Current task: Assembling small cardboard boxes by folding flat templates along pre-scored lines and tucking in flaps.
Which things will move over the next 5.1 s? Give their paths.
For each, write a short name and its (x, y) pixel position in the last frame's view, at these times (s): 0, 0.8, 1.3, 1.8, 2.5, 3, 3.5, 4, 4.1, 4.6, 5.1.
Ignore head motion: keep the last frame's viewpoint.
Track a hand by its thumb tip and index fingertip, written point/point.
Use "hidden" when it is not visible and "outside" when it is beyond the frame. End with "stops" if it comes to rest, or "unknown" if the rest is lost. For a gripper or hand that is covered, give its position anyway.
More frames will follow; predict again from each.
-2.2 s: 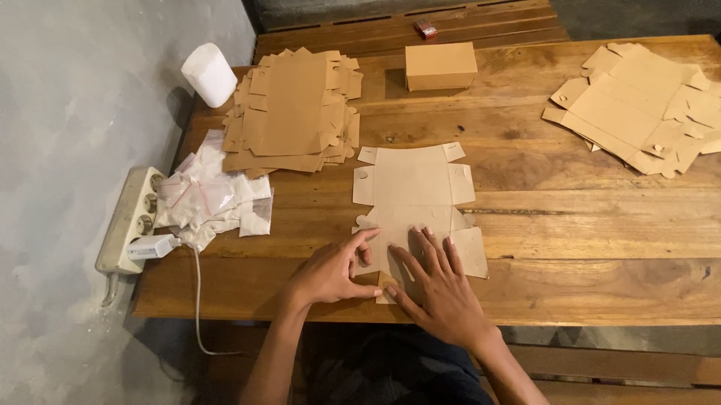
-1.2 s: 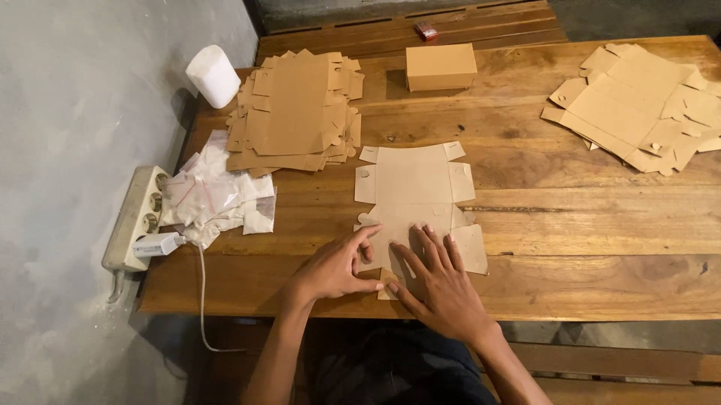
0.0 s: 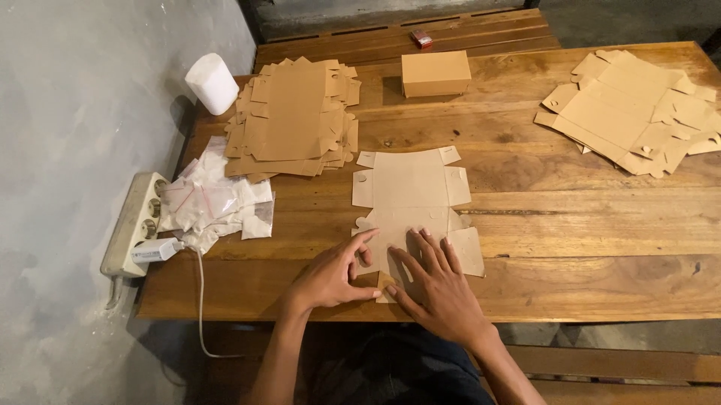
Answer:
brown cardboard box template: (412, 217) (411, 218) (416, 216) (422, 213) (447, 198) (462, 208) stops
left hand: (380, 296)/(380, 230) (370, 297)/(373, 277) (372, 278)/(365, 270) (379, 253)/(377, 248) (406, 204)/(400, 194) (411, 226)/(408, 190) (406, 229)/(406, 192) (398, 226)/(393, 197) stops
right hand: (389, 289)/(390, 249) (467, 293)/(448, 285) (461, 276)/(468, 273) (453, 276)/(452, 272) (429, 256)/(418, 233) (425, 236)/(418, 216) (404, 238)/(408, 179) (391, 232)/(396, 179) (394, 236)/(401, 178) (401, 239)/(422, 158) (399, 239)/(411, 165)

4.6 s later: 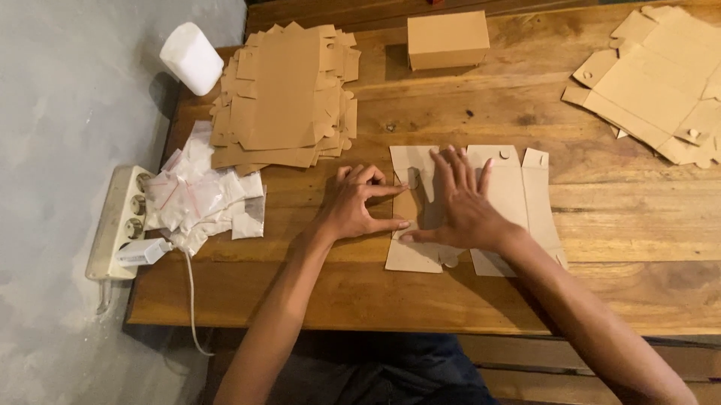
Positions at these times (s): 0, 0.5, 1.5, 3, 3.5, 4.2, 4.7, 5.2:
brown cardboard box template: (471, 209) (469, 209) (464, 213) (468, 214) (478, 260) (477, 266) stops
left hand: (402, 228)/(399, 192) (403, 229)/(401, 191) (403, 224)/(400, 188) (401, 222)/(401, 193) (417, 254)/(421, 219) (419, 263)/(429, 222) stops
right hand: (404, 242)/(429, 150) (402, 241)/(417, 158) (381, 236)/(405, 163) (392, 232)/(401, 172) (457, 202)/(477, 133) (441, 214)/(470, 135) (418, 204)/(459, 133) (417, 203)/(448, 139)

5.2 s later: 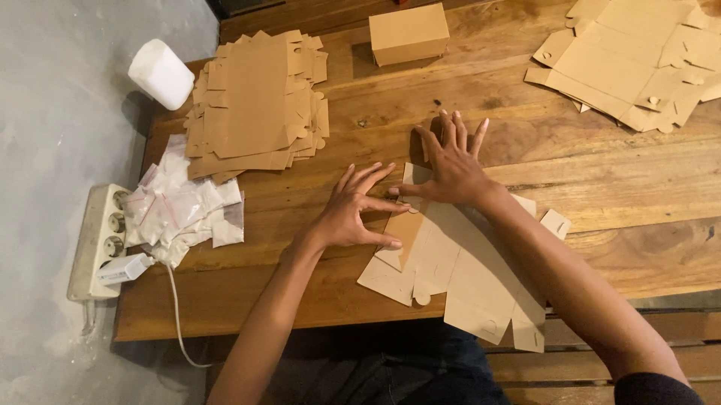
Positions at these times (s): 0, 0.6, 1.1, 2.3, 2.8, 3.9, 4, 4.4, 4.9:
brown cardboard box template: (460, 250) (459, 248) (458, 247) (458, 251) (456, 251) (445, 251) (443, 250) (423, 260) (420, 260)
left hand: (399, 250)/(404, 211) (399, 250)/(404, 210) (398, 250)/(404, 211) (398, 250)/(406, 207) (399, 251)/(407, 207) (362, 251)/(351, 257) (353, 247)/(347, 253) (326, 232)/(312, 231) (345, 242)/(324, 221)
right hand: (393, 193)/(417, 127) (423, 201)/(442, 126) (390, 193)/(413, 130) (401, 196)/(426, 130) (395, 189)/(408, 140) (422, 182)/(379, 178) (412, 181)/(382, 172) (398, 180)/(401, 172) (387, 197)/(382, 186)

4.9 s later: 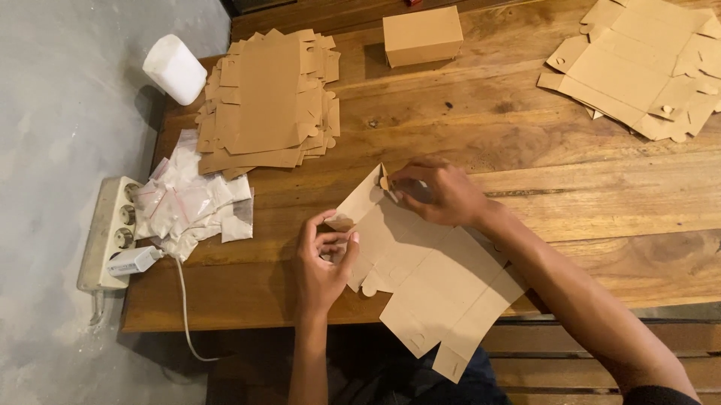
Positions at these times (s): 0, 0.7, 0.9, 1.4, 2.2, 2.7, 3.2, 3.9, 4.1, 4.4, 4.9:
brown cardboard box template: (428, 259) (392, 213) (357, 181) (389, 169) (417, 180) (416, 181) (365, 208) (376, 179) (373, 178) (372, 174) (368, 173)
left hand: (354, 239)/(333, 217) (320, 230)/(301, 213) (302, 232)/(279, 212) (343, 231)/(333, 209) (411, 268)/(382, 209) (428, 279)/(394, 222) (460, 267)/(415, 232) (444, 240)/(422, 159) (435, 231)/(418, 168) (429, 192)/(427, 190) (412, 172)/(420, 183)
right hand: (397, 196)/(392, 184) (496, 132)/(494, 119) (493, 141)/(494, 125) (413, 200)/(413, 165) (469, 149)/(492, 124) (497, 133)/(482, 119) (477, 132)/(473, 117) (479, 183)/(450, 161) (478, 197)/(451, 164) (470, 184)/(450, 166) (440, 180)/(439, 171)

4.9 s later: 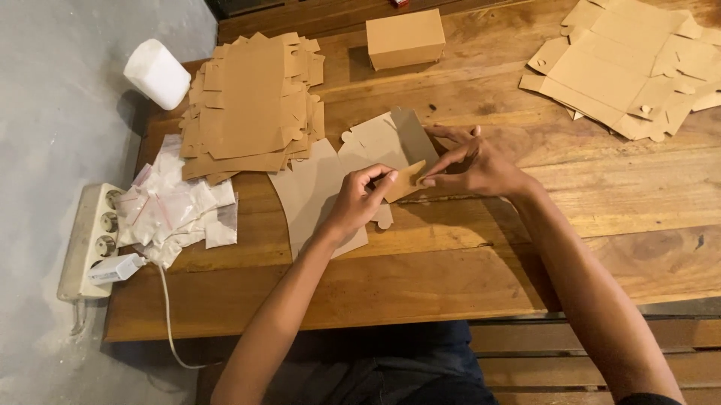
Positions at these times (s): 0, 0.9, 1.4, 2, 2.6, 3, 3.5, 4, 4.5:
left hand: (395, 178)/(403, 189) (399, 180)/(403, 191) (408, 183)/(413, 183) (411, 189)/(412, 187) (384, 220)/(386, 196) (388, 201)/(390, 201) (397, 197)/(391, 192) (402, 203)/(389, 199) (399, 206)/(388, 202)
right hand: (423, 185)/(422, 176) (418, 188)/(431, 179) (412, 194)/(432, 183) (417, 198)/(418, 183) (426, 171)/(429, 172) (416, 188)/(417, 180) (408, 184)/(412, 190) (405, 191)/(406, 194) (407, 198)/(405, 192)

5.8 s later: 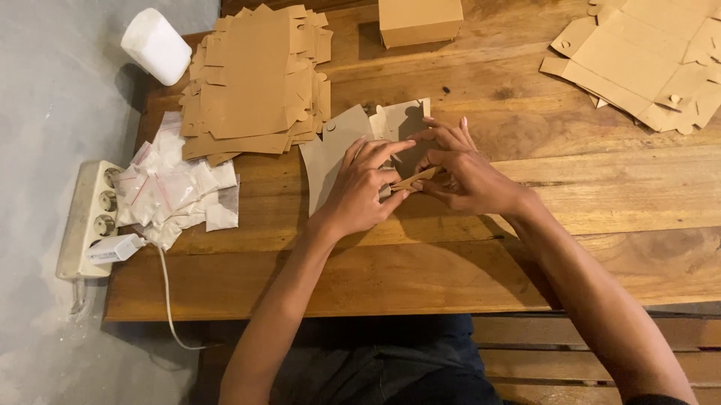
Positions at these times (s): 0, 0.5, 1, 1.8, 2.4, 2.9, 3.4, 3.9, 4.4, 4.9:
brown cardboard box template: (374, 161) (384, 159) (395, 155) (415, 136) (424, 133) (428, 136) (445, 133) (439, 127) (448, 124) (446, 124)
left hand: (406, 195)/(399, 187) (412, 196)/(402, 191) (400, 214)/(409, 208) (340, 141)/(363, 145) (339, 125)/(348, 102) (430, 199)/(431, 165) (390, 174)/(383, 169) (378, 152)/(375, 152) (384, 165)/(378, 161) (400, 165)/(394, 156)
right hand: (413, 191)/(418, 174) (463, 116)/(441, 116) (482, 114)/(463, 107) (476, 140)/(461, 144) (445, 184)/(450, 170) (454, 191)/(450, 177) (441, 179)/(418, 162) (401, 190)/(399, 177) (429, 152)/(420, 156) (421, 157)/(414, 160)

